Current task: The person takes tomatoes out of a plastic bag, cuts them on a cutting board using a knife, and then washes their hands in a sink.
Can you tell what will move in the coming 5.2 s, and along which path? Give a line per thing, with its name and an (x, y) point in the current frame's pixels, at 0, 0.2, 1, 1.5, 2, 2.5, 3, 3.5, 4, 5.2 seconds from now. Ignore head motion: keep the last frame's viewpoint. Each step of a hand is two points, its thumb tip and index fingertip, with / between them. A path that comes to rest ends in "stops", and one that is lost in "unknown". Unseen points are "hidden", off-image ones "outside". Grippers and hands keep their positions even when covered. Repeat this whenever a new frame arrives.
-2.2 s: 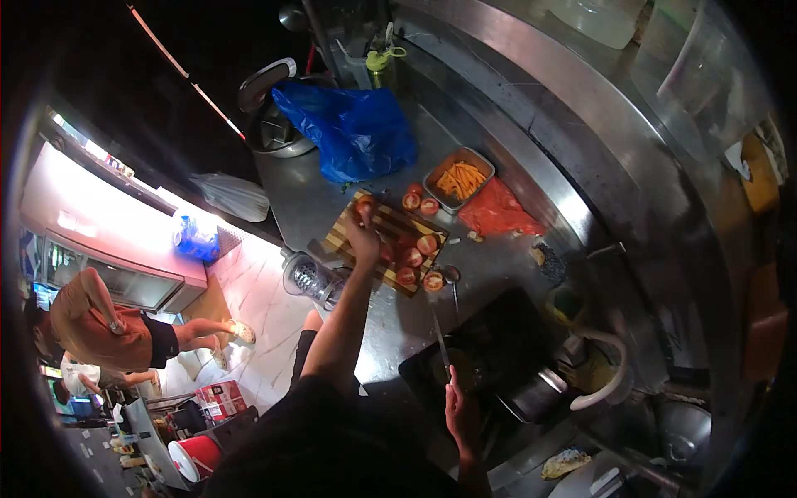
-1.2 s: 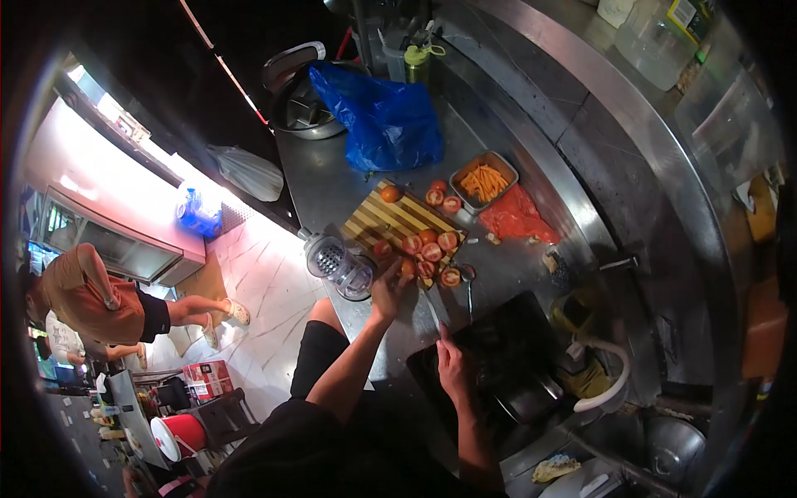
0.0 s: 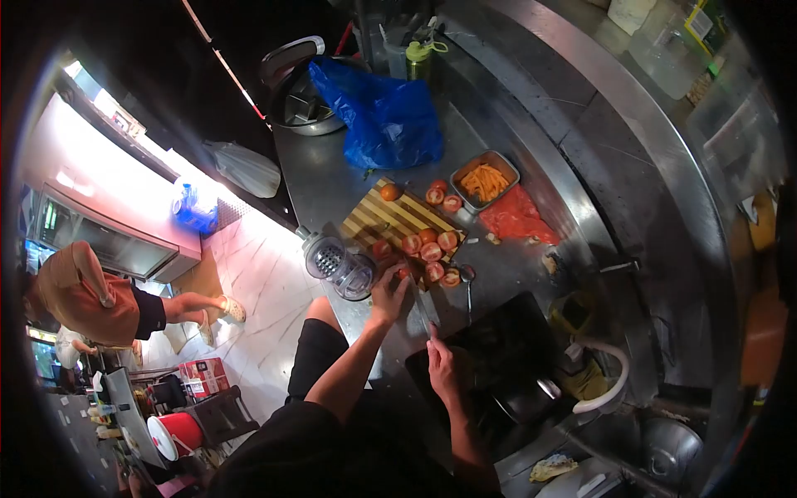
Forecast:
white-handled kitchen knife: (427, 320) (428, 317) (429, 315) (419, 302) (419, 302) (427, 319) (440, 358) (454, 352) (454, 340) (440, 333)
orange-red tomato: (390, 192) (390, 192) (390, 192) (390, 192) (390, 192) (390, 192) (390, 192) (404, 191) (423, 284) (420, 276)
left hand: (405, 279)/(402, 264) (403, 274)/(400, 264) (397, 267)/(396, 262) (401, 268)/(398, 265) (397, 267)/(395, 262) (397, 264)/(395, 258) (400, 213)/(385, 201) (416, 192)/(402, 183) (430, 295)/(424, 274) (414, 284)/(414, 270)
right hand: (430, 343)/(430, 327) (429, 341)/(430, 323) (429, 339)/(429, 322) (419, 322)/(419, 297) (426, 332)/(423, 304) (434, 354)/(433, 331) (437, 382)/(441, 364) (455, 389)/(458, 373) (458, 376)/(461, 359) (442, 361)/(444, 347)

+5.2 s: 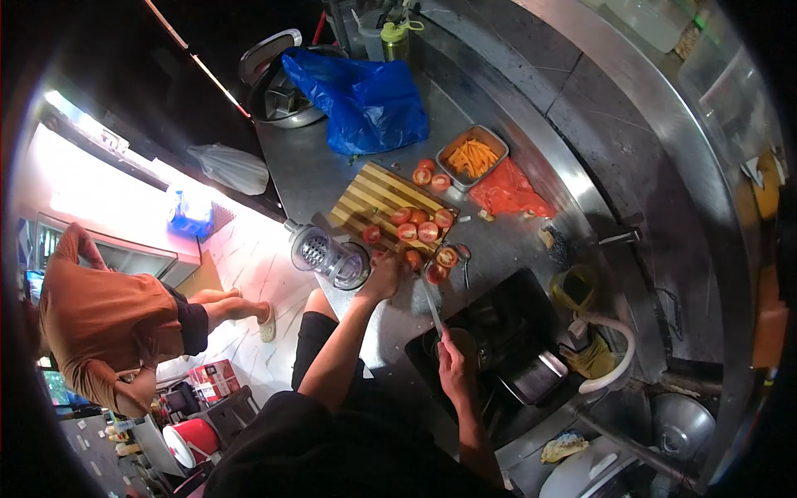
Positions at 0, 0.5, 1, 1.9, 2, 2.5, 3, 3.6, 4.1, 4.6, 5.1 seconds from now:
white-handled kitchen knife: (436, 316) (432, 307) (428, 296) (426, 283) (431, 296) (508, 278) (485, 248) stops
tomato half: hidden hidden hidden hidden hidden hidden (413, 270) (413, 270) (413, 270) (465, 326) (510, 372)
left hand: (407, 268)/(406, 254) (402, 256)/(396, 246) (401, 253)/(396, 251) (397, 252)/(394, 249) (397, 253)/(394, 248) (395, 255)/(390, 248) (406, 268)/(402, 262) (402, 278)/(396, 276) (399, 280)/(396, 278) (393, 280)/(393, 266) (405, 259)/(410, 241)
right hand: (440, 346)/(442, 330) (436, 336)/(435, 319) (434, 323)/(432, 300) (440, 317)/(433, 292) (445, 329)/(439, 304) (493, 315)/(510, 295) (516, 305)/(524, 297) (576, 327)/(583, 330) (534, 360)/(529, 358) (394, 263)/(396, 254) (512, 365)/(512, 365)

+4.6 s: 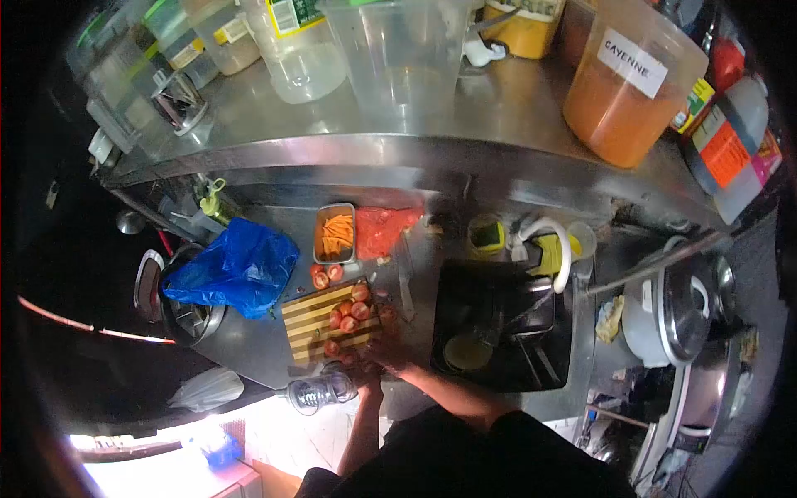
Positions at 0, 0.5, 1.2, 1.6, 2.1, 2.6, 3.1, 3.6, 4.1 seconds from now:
tomato half: (443, 339) (506, 330) (535, 308) (532, 315) (529, 313) (524, 309) (526, 311) (516, 312) (421, 311)
left hand: (373, 360)/(363, 353) (365, 340)/(356, 328) (471, 330)/(462, 322) (532, 322)/(527, 318) (531, 311)/(528, 305) (527, 310)/(524, 300) (537, 319)/(529, 301) (520, 309)/(516, 304) (414, 319)/(419, 318)
right hand: (359, 352)/(355, 346) (502, 325)/(502, 325) (540, 312)/(535, 304) (541, 313)/(536, 312) (536, 306)/(532, 308) (524, 306)/(526, 303) (533, 300)/(530, 299) (517, 299)/(513, 302) (516, 295)/(510, 296)

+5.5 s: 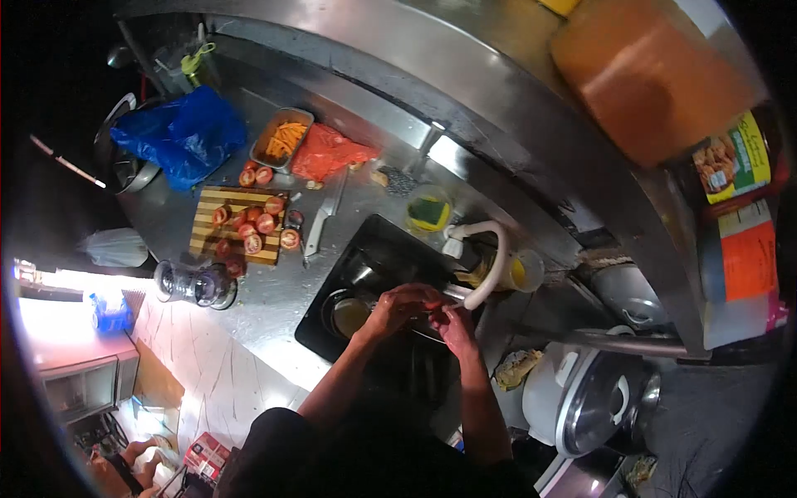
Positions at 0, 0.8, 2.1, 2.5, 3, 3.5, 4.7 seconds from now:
tomato half: (432, 303) (436, 311) (425, 309) (255, 245) (211, 209) (221, 214) (221, 214)
tomato half: (290, 238) (290, 238) (290, 238) (290, 238) (290, 238) (294, 240) (428, 307)
left hand: (426, 310)/(435, 302) (432, 310)/(434, 298) (426, 310)/(426, 300) (270, 243)/(268, 241) (214, 201)/(204, 198) (307, 249)/(307, 233) (426, 306)/(435, 298)
right hand: (445, 303)/(436, 301) (438, 311)/(434, 309) (437, 292)/(431, 300) (428, 277)/(426, 293) (423, 290)/(422, 303) (425, 288)/(421, 291) (434, 311)/(432, 313)

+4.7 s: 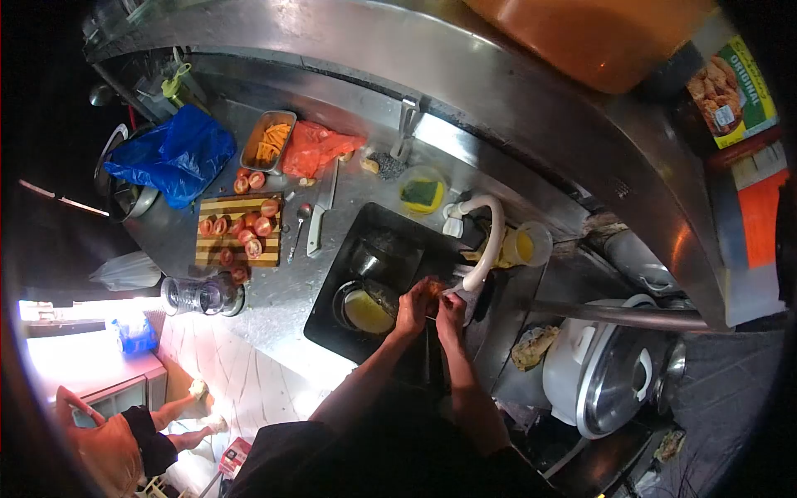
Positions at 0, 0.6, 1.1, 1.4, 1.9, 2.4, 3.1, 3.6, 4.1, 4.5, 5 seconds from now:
tomato half: (432, 291) (429, 285) (448, 292) (439, 291) (389, 280) (210, 239) stops
tomato half: (227, 256) (227, 256) (227, 256) (227, 256) (227, 256) (228, 253) (230, 248) (246, 258) (361, 266) (442, 291) (438, 288)
small red tomato piece: hidden hidden hidden (252, 248) (252, 248) (252, 248) (254, 248) (294, 244) stops
left hand: (428, 290)/(437, 281) (428, 292)/(435, 276) (439, 296)/(446, 285) (435, 284)/(438, 284) (392, 278)/(392, 267) (209, 222)/(217, 222) (242, 254)/(233, 246) (261, 256)/(248, 249) (357, 272)/(361, 265) (437, 295)/(441, 284) (433, 289)/(436, 281)
right hand: (440, 295)/(437, 297) (431, 287)/(427, 283) (448, 296)/(444, 290) (446, 289)/(441, 293) (438, 270)/(435, 275) (429, 269)/(428, 284) (432, 272)/(433, 285) (425, 282)/(421, 284) (428, 281)/(426, 285) (445, 298)/(439, 298) (441, 293)/(441, 296)

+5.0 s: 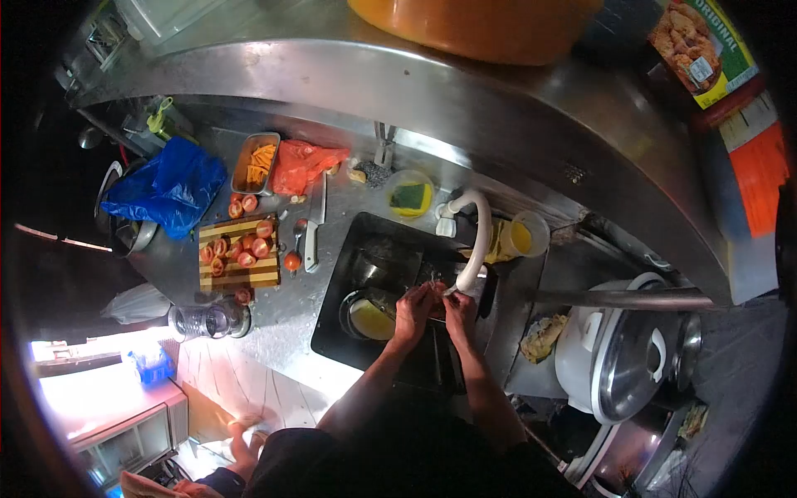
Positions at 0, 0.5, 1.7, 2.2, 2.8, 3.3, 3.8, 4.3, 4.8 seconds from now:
tomato half: (437, 290) (438, 288) (405, 284) (221, 266) stops
tomato half: (243, 295) (243, 295) (243, 295) (243, 295) (243, 294) (268, 290) (429, 291) (434, 292) (436, 284)
left hand: (431, 291)/(434, 283) (433, 292)/(437, 279) (414, 287)/(413, 277) (218, 262)/(214, 269) (259, 292)/(238, 285) (281, 295)/(275, 283) (431, 294)/(432, 279) (429, 293)/(432, 285) (432, 283)/(436, 277)
right hand: (441, 295)/(442, 297) (443, 293)/(442, 297) (439, 302)/(440, 297) (418, 276)/(427, 294) (438, 265)/(435, 279) (430, 276)/(423, 285) (445, 297)/(444, 295) (437, 296)/(438, 291) (436, 286)/(439, 290)

